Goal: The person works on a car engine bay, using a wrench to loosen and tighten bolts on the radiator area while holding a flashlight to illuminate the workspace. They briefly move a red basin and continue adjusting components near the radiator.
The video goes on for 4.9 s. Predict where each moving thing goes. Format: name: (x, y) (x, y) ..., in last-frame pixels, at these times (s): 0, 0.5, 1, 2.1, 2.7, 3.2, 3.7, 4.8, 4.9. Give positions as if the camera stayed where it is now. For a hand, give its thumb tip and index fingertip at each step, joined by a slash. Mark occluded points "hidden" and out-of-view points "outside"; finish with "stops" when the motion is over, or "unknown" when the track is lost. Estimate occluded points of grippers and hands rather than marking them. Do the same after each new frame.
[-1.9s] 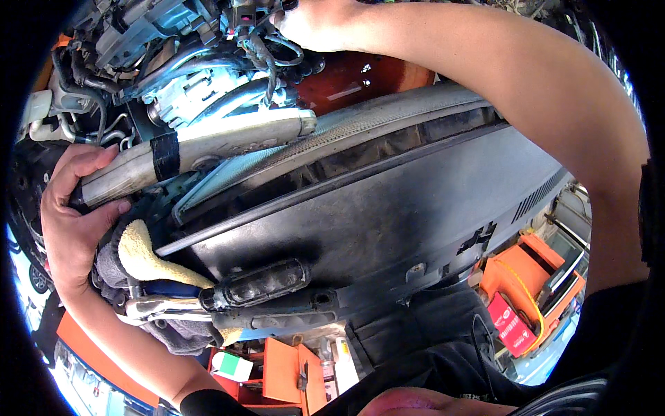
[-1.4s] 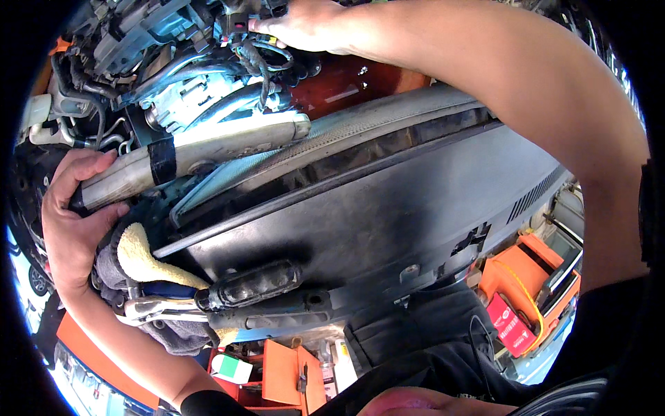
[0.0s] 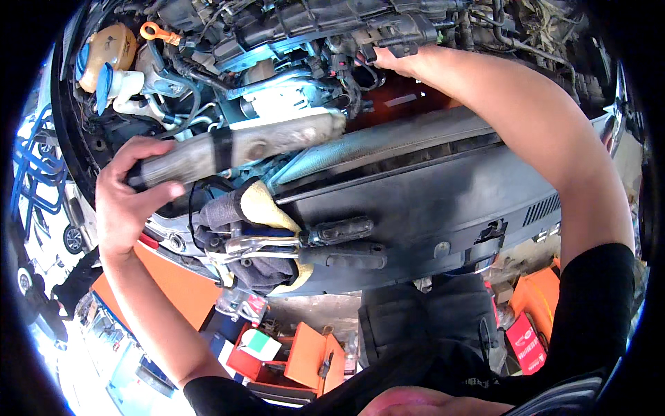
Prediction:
grey LED work light with black tape: (241, 145) (193, 140) (183, 162) (217, 126) (187, 134) (230, 79) (277, 63) (268, 365) (280, 361)
left hand: (176, 192)/(167, 150) (148, 208)/(135, 187) (144, 234)/(130, 215) (181, 194)/(166, 187) (166, 210)/(142, 197) (211, 206)/(152, 173) (242, 197)/(161, 171) (333, 351)/(316, 332) (341, 346)/(326, 329)
right hand: (359, 40)/(355, 40) (352, 43)/(347, 46) (347, 44)/(345, 49) (369, 40)/(364, 44) (357, 36)/(360, 47) (347, 35)/(346, 37) (327, 50)/(324, 42) (456, 90)/(439, 62) (472, 104)/(451, 70)

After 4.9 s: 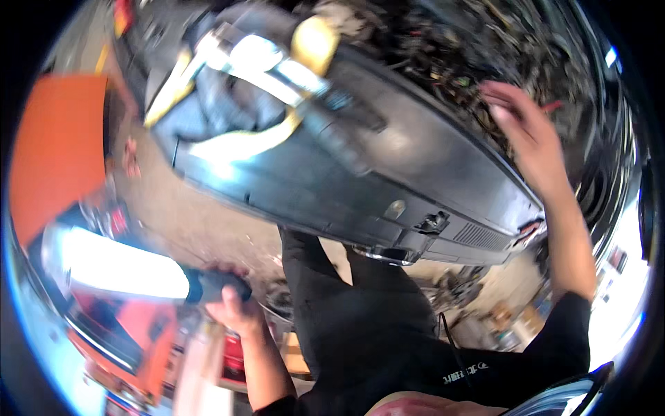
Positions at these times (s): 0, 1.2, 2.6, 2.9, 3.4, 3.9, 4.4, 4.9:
grey LED work light with black tape: (140, 272) (283, 278) (289, 261) (273, 261) (241, 215) (234, 198) (253, 207) (314, 230)
red oval plastic basin: hidden (332, 87) (334, 169) (331, 184) (329, 199) (335, 212) (360, 219) (394, 221)
left hand: (229, 285)/(211, 261) (301, 291)/(302, 290) (318, 270)/(312, 268) (303, 267)/(295, 264) (264, 227)/(257, 222) (248, 210)/(246, 209) (262, 217)/(262, 213) (319, 241)/(318, 239)
right hand: (498, 112)/(490, 93) (370, 145)/(369, 132) (359, 218)/(356, 212) (355, 241)/(351, 233) (347, 270)/(343, 260) (348, 264)/(349, 255) (369, 270)/(370, 264) (403, 269)/(406, 264)

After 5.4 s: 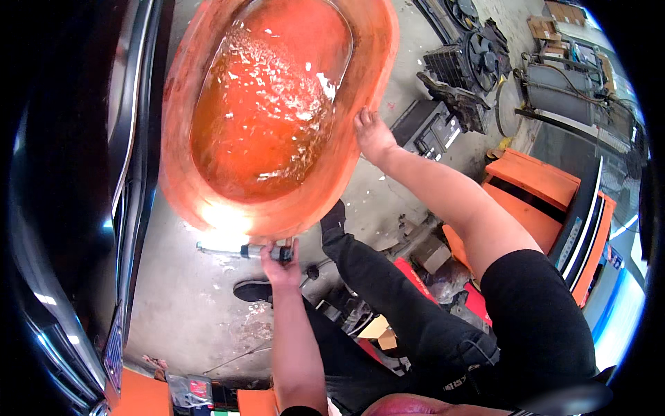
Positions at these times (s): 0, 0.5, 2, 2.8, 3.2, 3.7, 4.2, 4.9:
grey LED work light with black tape: (244, 251) (312, 138) hidden hidden hidden hidden hidden hidden
red oval plastic basin: (272, 104) (299, 65) hidden hidden hidden hidden hidden hidden
left hand: (269, 243)/(273, 237) (339, 158)/(336, 161) unknown
right hand: (368, 139)/(365, 124) (384, 202)/(384, 178) unknown

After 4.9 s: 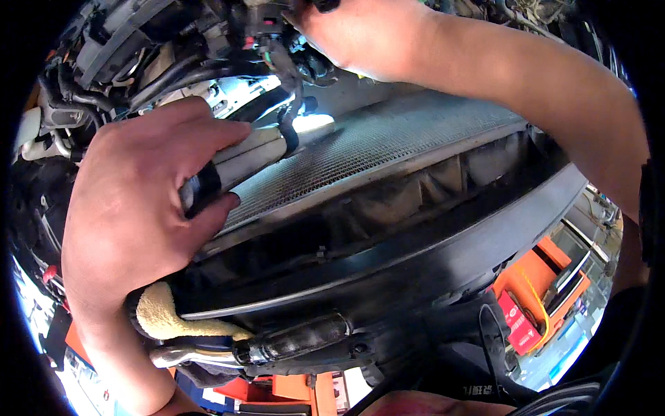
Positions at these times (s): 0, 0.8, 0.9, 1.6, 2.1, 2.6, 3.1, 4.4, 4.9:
grey LED work light with black tape: (260, 150) (248, 159) stops
black cable with yellow connector: (355, 75) (327, 82) (329, 81) (337, 81) (341, 81) (336, 76) hidden hidden hidden
right hand: (342, 30)/(336, 16) (315, 42)/(295, 17) (315, 41)/(298, 17) (330, 62)/(312, 44) (330, 46)/(318, 39) (311, 37)/(305, 24) (312, 28)/(283, 11) (306, 30)/(294, 13) (311, 17)/(296, 3)

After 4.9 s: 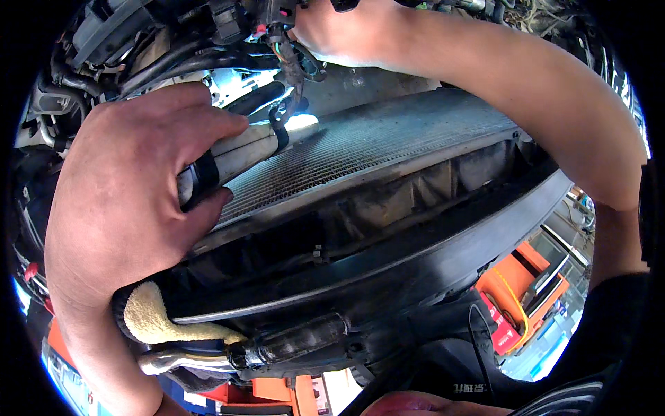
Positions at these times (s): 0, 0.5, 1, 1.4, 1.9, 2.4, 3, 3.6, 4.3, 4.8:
grey LED work light with black tape: (249, 148) (251, 146) (255, 145) (248, 150) (253, 146) (249, 149) (256, 144) (252, 147) (254, 109) (206, 107)
black cable with yellow connector: hidden hidden hidden (334, 63) (332, 64) (336, 65) (342, 67) (377, 119) hidden hidden
left hand: (204, 192)/(235, 121) (202, 193)/(232, 123) (202, 196)/(229, 124) (199, 195)/(228, 123) (201, 194)/(231, 123) (199, 195)/(229, 123) (204, 193)/(233, 119) (202, 200)/(227, 124) (214, 197)/(237, 133) (220, 181)/(220, 162)
right hand: (311, 16)/(299, 1) (302, 31)/(286, 19) (295, 20)/(285, 17) (281, 11)/(282, 6) (290, 14)/(281, 4) (298, 1)/outside (288, 19)/(285, 23) (374, 91)/(364, 82) (344, 39)/(335, 31) (235, 37)/(231, 27)

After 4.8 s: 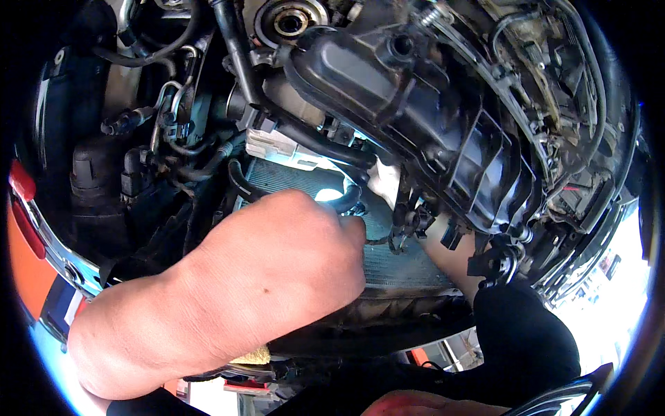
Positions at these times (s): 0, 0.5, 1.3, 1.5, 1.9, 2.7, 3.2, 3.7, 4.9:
grey LED work light with black tape: (328, 200) (323, 193) hidden hidden hidden hidden hidden (356, 226) (321, 234)
left hand: (313, 264)/(322, 255) (311, 262)/(315, 259) (322, 258)/(324, 254) (324, 259)/(329, 254) (327, 253)/(330, 251) (324, 254)/(323, 254) (331, 253)/(325, 242) (316, 281)/(344, 256) (265, 257)/(315, 220)
right hand: (343, 88)/(344, 72) (344, 97)/(346, 82) (352, 111)/(355, 99) (353, 114)/(356, 104) (359, 125)/(362, 117) (375, 169)/(377, 165) (385, 169)/(387, 168) (374, 164)/(375, 163) (377, 146)/(378, 145)

